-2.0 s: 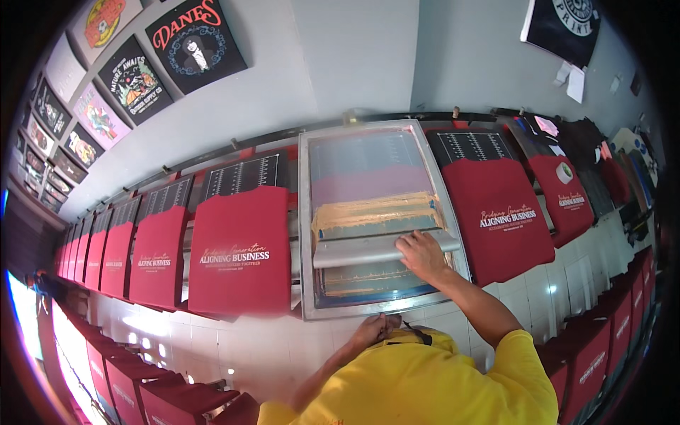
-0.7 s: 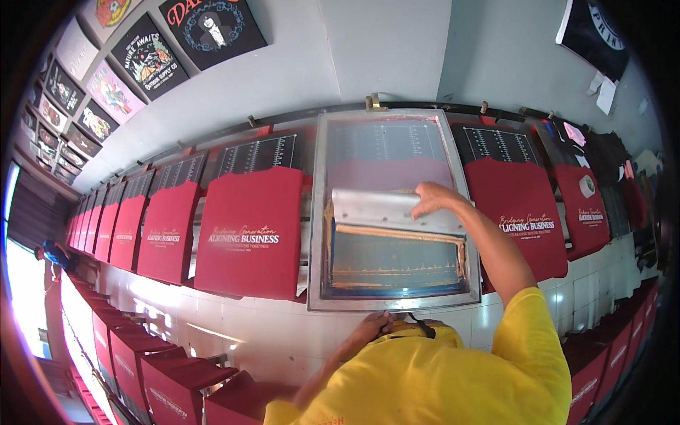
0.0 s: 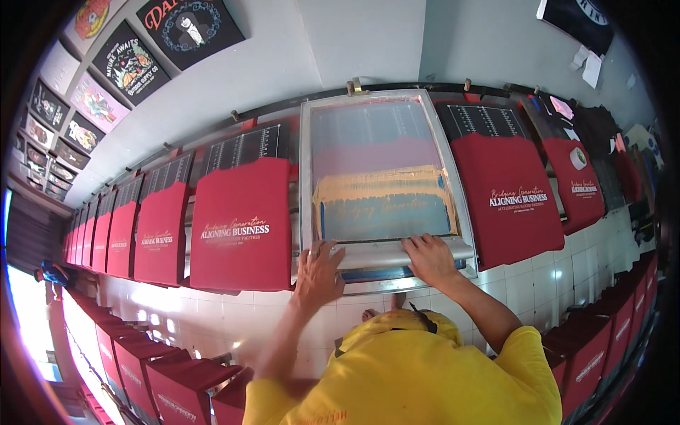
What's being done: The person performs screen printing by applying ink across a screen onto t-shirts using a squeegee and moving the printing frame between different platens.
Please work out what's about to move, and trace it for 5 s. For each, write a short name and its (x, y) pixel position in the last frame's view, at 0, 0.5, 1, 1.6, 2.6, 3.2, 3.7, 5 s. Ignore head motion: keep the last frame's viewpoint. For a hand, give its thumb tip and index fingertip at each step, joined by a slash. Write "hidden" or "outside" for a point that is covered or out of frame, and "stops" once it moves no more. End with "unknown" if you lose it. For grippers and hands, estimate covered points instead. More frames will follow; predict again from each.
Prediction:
aluminium screen printing frame: (380, 189) (380, 189) (380, 189) (380, 189) (375, 184) (373, 189) (385, 184) (494, 175)
metal-handled squeegee: (380, 255) (390, 256) (384, 244) (386, 233) (384, 278) stops
left hand: (336, 273)/(341, 250) (328, 268)/(337, 251) (323, 257)/(333, 240) (323, 245)/(332, 233) (293, 269)/(291, 266) (284, 256)/(290, 258) (288, 248)/(298, 255) (448, 232)/(449, 243)
right hand: (414, 264)/(409, 246) (450, 261)/(446, 248) (443, 245)/(439, 235) (447, 237)/(444, 229) (467, 249)/(468, 240) (459, 237)/(458, 233) (475, 233)/(471, 225) (553, 218)/(551, 212)

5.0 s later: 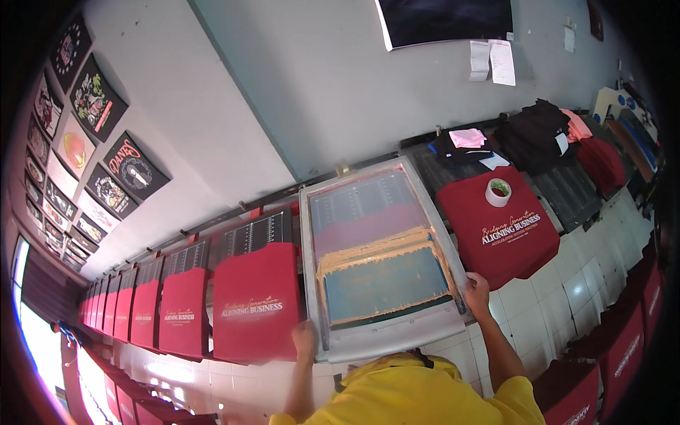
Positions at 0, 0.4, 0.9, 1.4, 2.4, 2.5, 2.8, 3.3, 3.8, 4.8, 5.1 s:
metal-handled squeegee: (395, 331) (395, 331) (395, 331) (394, 332) (395, 333) (394, 332) (381, 280) (383, 309) (389, 336) (395, 336) (395, 336)
left hand: (308, 320)/(313, 330) (307, 324)/(311, 330) (306, 325)/(311, 329) (330, 350)/(327, 335) (338, 349)/(343, 336) (337, 346)/(343, 333) (327, 300)/(333, 286) (326, 333)/(332, 314) (335, 363)/(341, 343) (299, 334)/(301, 338) (303, 332)/(304, 334)
right hand: (468, 281)/(466, 275) (468, 283)/(465, 276) (462, 284)/(461, 278) (449, 323)/(448, 304) (449, 320)/(445, 313) (447, 317)/(444, 309) (432, 269)/(430, 265) (440, 299)/(437, 294) (427, 347)/(434, 321) (469, 285)/(470, 284) (469, 242)/(471, 242)

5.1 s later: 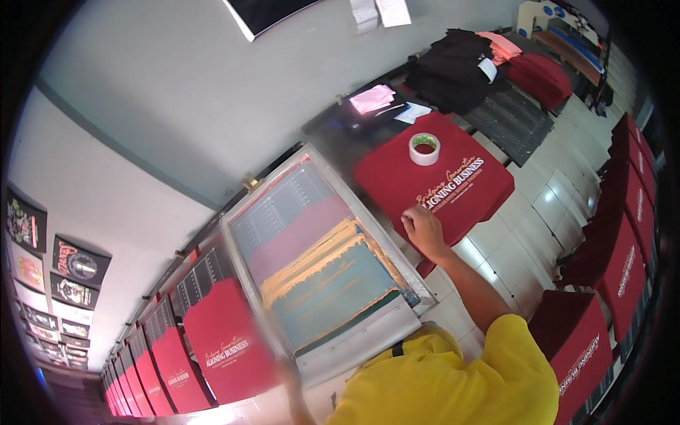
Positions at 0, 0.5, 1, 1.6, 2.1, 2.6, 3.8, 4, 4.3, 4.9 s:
right hand: (404, 218)/(408, 217) (365, 166)/(364, 164) (379, 160)/(374, 157) (416, 154)/(415, 149) (445, 139)/(442, 135) (441, 131)/(438, 129) (417, 271)/(416, 263) (417, 262)/(417, 255) (393, 212)/(396, 207) (380, 182)/(380, 178)

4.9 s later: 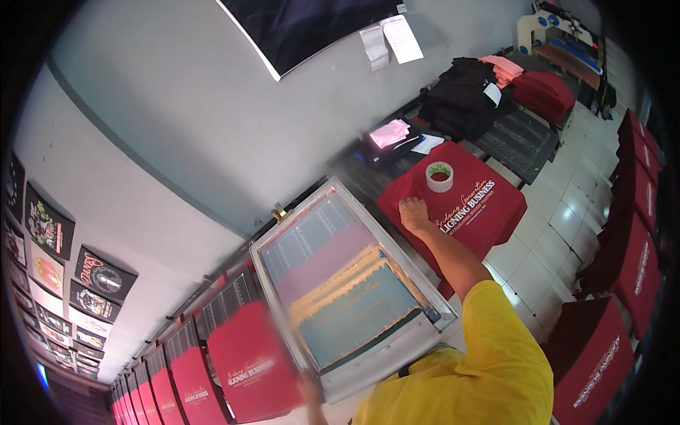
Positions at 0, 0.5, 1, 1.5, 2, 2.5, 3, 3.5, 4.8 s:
aluminium screen printing frame: (342, 280) (344, 281) (343, 281) (341, 285) (449, 246) (592, 233) (626, 240) (639, 219) (644, 151)
left hand: (303, 368)/(313, 373) (304, 369)/(311, 370) (304, 372)/(308, 370) (285, 372)/(296, 376) (363, 339)/(370, 335) (530, 264)/(524, 259) (585, 225)/(577, 226) (606, 182)/(601, 186) (621, 121)/(620, 127)
right hand: (402, 209)/(403, 206) (408, 237)/(408, 233) (429, 285)/(431, 281) (432, 281)/(434, 286) (554, 284)/(551, 283) (624, 323)/(617, 326) (620, 341)/(613, 343) (630, 319)/(623, 322) (651, 210)/(648, 210)

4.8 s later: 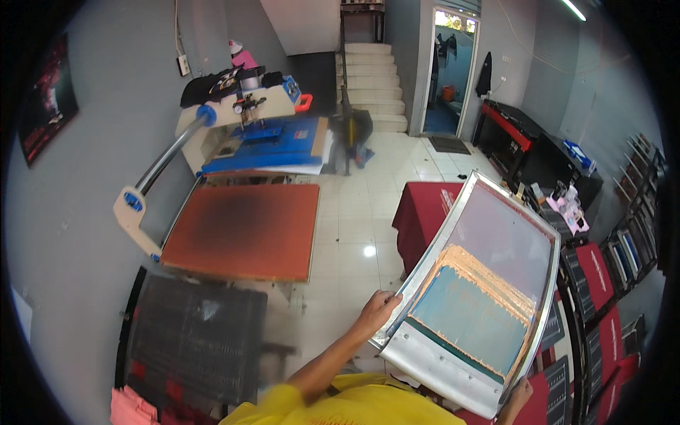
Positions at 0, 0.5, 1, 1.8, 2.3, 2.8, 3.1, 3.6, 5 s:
aluminium screen printing frame: (483, 287) (473, 211) (454, 168) (461, 155) (463, 131) (487, 124) (508, 132) (550, 149) (613, 217)
left hand: (399, 298)/(398, 300) (406, 203)/(403, 211) (397, 158)/(395, 166) (408, 138)/(410, 142) (418, 108)/(418, 114) (447, 100)/(447, 104) (472, 107)/(474, 109) (522, 122)/(522, 125) (616, 201)/(614, 204)
right hand: (525, 377)/(516, 384) (514, 305)/(509, 313) (492, 244)/(486, 248) (465, 198)/(461, 202) (463, 160)/(464, 164) (481, 144)/(482, 147) (497, 149)/(498, 154) (531, 162)/(533, 168) (583, 202)/(584, 208)

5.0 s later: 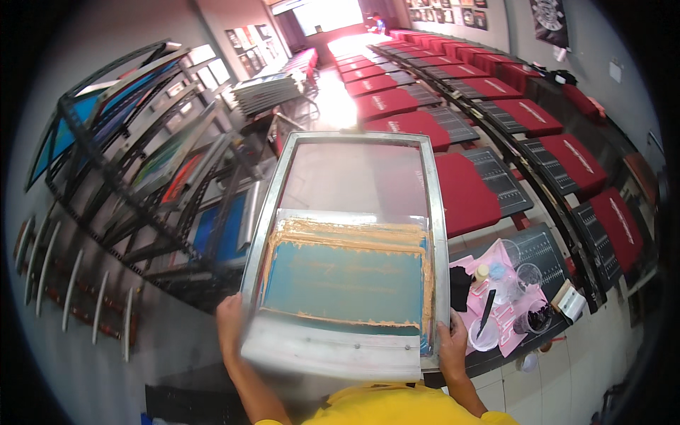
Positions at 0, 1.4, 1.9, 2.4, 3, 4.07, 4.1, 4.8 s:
aluminium screen printing frame: (351, 242) (425, 178) (444, 178) (451, 181) (455, 189) (468, 196) (472, 199) (463, 189)
left hand: (238, 297)/(245, 303) (359, 165)/(359, 173) (380, 162)/(381, 169) (393, 162)/(394, 169) (401, 166)/(402, 172) (409, 173)/(410, 179) stops
right hand: (440, 325)/(444, 309) (446, 267)/(457, 265) (457, 269)/(468, 271) (444, 273)/(454, 279) (444, 280)/(451, 284) (460, 299)/(461, 303) (460, 302)/(461, 307) (448, 276)/(452, 283)

